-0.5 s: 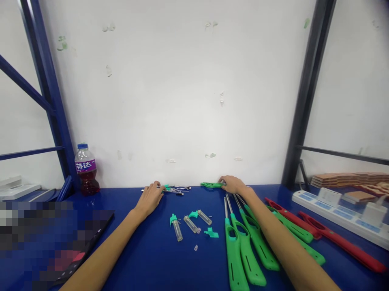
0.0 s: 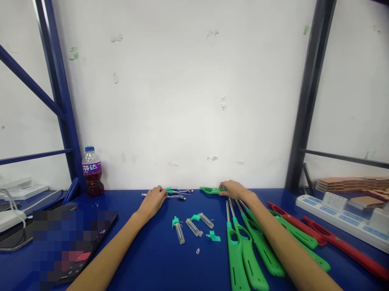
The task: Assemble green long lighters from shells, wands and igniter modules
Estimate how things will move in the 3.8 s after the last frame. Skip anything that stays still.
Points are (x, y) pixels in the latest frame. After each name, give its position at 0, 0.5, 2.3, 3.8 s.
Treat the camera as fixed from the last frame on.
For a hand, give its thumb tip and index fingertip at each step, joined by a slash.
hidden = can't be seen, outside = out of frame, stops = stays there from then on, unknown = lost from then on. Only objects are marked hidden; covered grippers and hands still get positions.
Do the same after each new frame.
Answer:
green lighter shell half: (212, 192) (193, 187) (165, 290) outside
green lighter shell half: (212, 189) (193, 183) (171, 279) (209, 208)
metal wand with teal collar and wires: (163, 195) (157, 198) (167, 191) (127, 264)
left hand: (168, 201)/(168, 193) (167, 200)/(166, 193) (176, 191)/(176, 183) (141, 260)/(159, 242)
right hand: (220, 193)/(219, 187) (202, 192)/(201, 185) outside/(179, 269) unknown

